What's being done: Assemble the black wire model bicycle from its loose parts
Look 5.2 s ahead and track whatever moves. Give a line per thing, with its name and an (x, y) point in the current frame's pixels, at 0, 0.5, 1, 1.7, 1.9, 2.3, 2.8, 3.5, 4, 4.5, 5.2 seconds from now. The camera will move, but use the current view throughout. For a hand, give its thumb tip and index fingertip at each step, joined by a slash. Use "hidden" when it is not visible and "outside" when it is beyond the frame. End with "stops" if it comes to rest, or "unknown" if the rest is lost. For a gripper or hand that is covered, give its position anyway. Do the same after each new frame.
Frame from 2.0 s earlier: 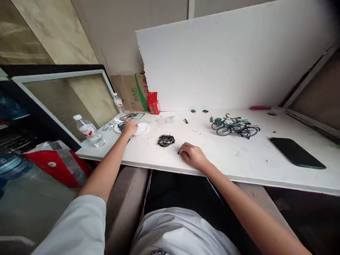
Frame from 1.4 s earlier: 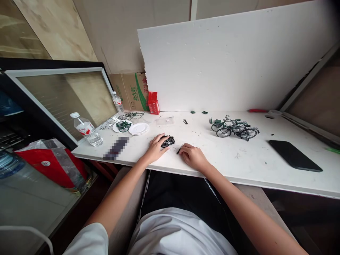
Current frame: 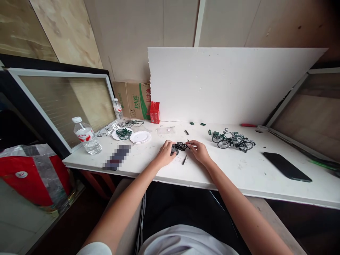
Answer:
black model bicycle frame: (181, 146) (181, 147) (182, 146) (175, 140) (171, 138) (169, 138) (164, 139) (168, 143) stops
left hand: (175, 152)/(177, 144) (176, 152)/(176, 149) (177, 151)/(177, 151) (171, 145)/(170, 142) (169, 144)/(170, 136) (167, 144)/(169, 139) (171, 141)/(166, 138) (175, 146)/(171, 144) (175, 147)/(172, 146) stops
right hand: (187, 144)/(186, 145) (188, 145)/(187, 144) (188, 143)/(187, 143) (195, 146)/(192, 143) (188, 146)/(187, 141) (184, 150)/(184, 145) (187, 145)/(187, 152) (188, 148)/(186, 151) (189, 150)/(188, 146) (194, 151)/(188, 145) (189, 149)/(187, 149)

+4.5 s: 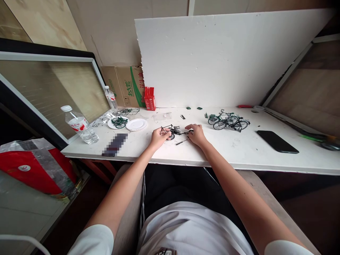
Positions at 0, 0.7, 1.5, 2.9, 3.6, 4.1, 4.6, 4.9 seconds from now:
black model bicycle frame: (166, 130) (166, 130) (169, 131) (174, 138) (171, 136) (167, 135) (172, 136) (174, 136)
black model bicycle front fork: hidden (187, 132) (186, 135) (185, 143) hidden hidden hidden (183, 137)
black model bicycle handlebar with wires: (187, 131) hidden hidden hidden hidden (194, 131) stops
left hand: (172, 132)/(169, 131) (172, 132)/(169, 131) (176, 133)/(172, 132) (182, 143)/(178, 140) (177, 133)/(174, 135) (175, 134)/(173, 135) (179, 134)/(180, 136) (181, 135)/(182, 135)
right hand: (191, 134)/(185, 129) (186, 132)/(184, 133) (182, 129)/(181, 128) (181, 135)/(179, 135) (176, 140)/(180, 141) (182, 146)/(182, 145) (186, 138)/(187, 136) (187, 137)/(187, 134)

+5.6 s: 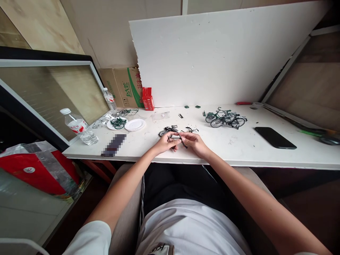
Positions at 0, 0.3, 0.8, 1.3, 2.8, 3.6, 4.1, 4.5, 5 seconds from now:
black model bicycle front fork: (184, 143) (183, 149) (183, 148) (184, 145) (185, 146) (187, 145) (186, 143) (186, 140) (185, 135)
left hand: (183, 141)/(179, 136) (182, 143)/(180, 137) (181, 139)/(177, 133) (183, 146)/(177, 133) (180, 130)/(180, 130) (189, 144)/(190, 136) (190, 149)/(190, 133) (187, 146)/(186, 134) (183, 140)/(185, 138)
right hand: (182, 138)/(177, 135) (182, 140)/(178, 140) (182, 138)/(178, 139) (182, 136)/(179, 136) (182, 138)/(180, 135) (186, 136)/(183, 134) (185, 136)/(184, 134) (186, 135)/(183, 131) (188, 133)/(188, 133)

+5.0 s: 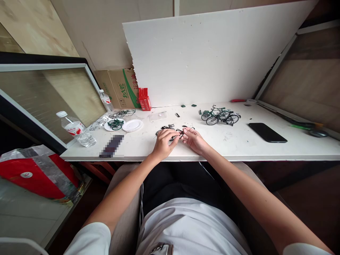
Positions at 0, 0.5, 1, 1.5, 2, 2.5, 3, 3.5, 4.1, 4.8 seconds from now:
black model bicycle frame: (176, 136) (176, 137) (174, 136) (175, 137) (174, 137) (165, 135) (161, 136) (162, 135) (168, 134) (170, 133)
black model bicycle front fork: (181, 133) (179, 134) (175, 134) (173, 133) (173, 133) (164, 129) (156, 129) (157, 128) (164, 126) (165, 124)
left hand: (179, 137)/(181, 136) (181, 139)/(180, 136) (177, 136)/(178, 133) (177, 136)/(178, 134) (178, 136)/(178, 135) (169, 131)/(168, 131) (162, 126)/(161, 129) (163, 126)/(161, 129) (170, 127)/(169, 127) (172, 125)/(171, 125)
right hand: (184, 131)/(184, 131) (183, 133)/(183, 132) (181, 134)/(179, 133) (179, 137)/(178, 136) (179, 137)/(178, 137) (177, 128)/(176, 131) (171, 125)/(168, 124) (172, 122)/(169, 121) (178, 128)/(177, 127) (178, 127)/(178, 126)

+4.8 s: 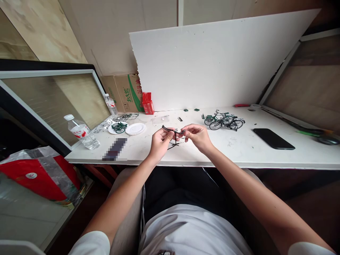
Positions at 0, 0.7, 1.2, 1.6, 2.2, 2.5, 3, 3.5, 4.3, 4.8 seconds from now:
black model bicycle frame: (173, 137) (173, 137) (172, 139) (171, 142) (171, 141) (172, 143) (170, 141) (171, 144) (175, 145) (168, 147)
left hand: (175, 130)/(174, 130) (176, 131)/(175, 130) (171, 126)/(176, 130) (169, 125)/(176, 136) (169, 128)/(174, 138) (169, 127)/(176, 137) (164, 124)/(174, 131) (168, 126)/(177, 135) (175, 127)/(184, 139) (177, 130)/(180, 142)
right hand: (182, 132)/(181, 131) (181, 134)/(182, 132) (179, 134)/(181, 133) (176, 139)/(178, 138) (175, 140)/(176, 138) (176, 140)/(177, 136) (175, 136)/(174, 134) (176, 138)/(175, 137) (179, 132)/(178, 134) (182, 133)/(176, 129)

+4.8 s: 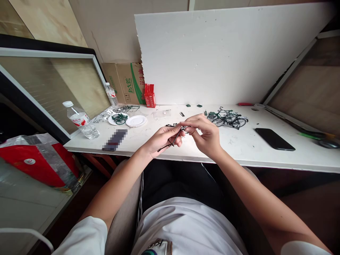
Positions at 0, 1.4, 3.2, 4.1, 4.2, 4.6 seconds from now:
black model bicycle frame: (171, 140) (170, 126) (146, 131) stops
black model bicycle front fork: (175, 127) (180, 133) (149, 135) (147, 135) (147, 135) hidden
left hand: (182, 123)/(184, 136) (179, 125)/(181, 128) (151, 131)/(144, 127) (175, 130)/(173, 139) (176, 131)/(174, 139) (168, 127)/(168, 131)
right hand: (186, 127)/(181, 123) (185, 125)/(183, 124) (202, 125)/(198, 122) (172, 136)/(173, 129) (171, 137)/(172, 131) (181, 121)/(179, 121)

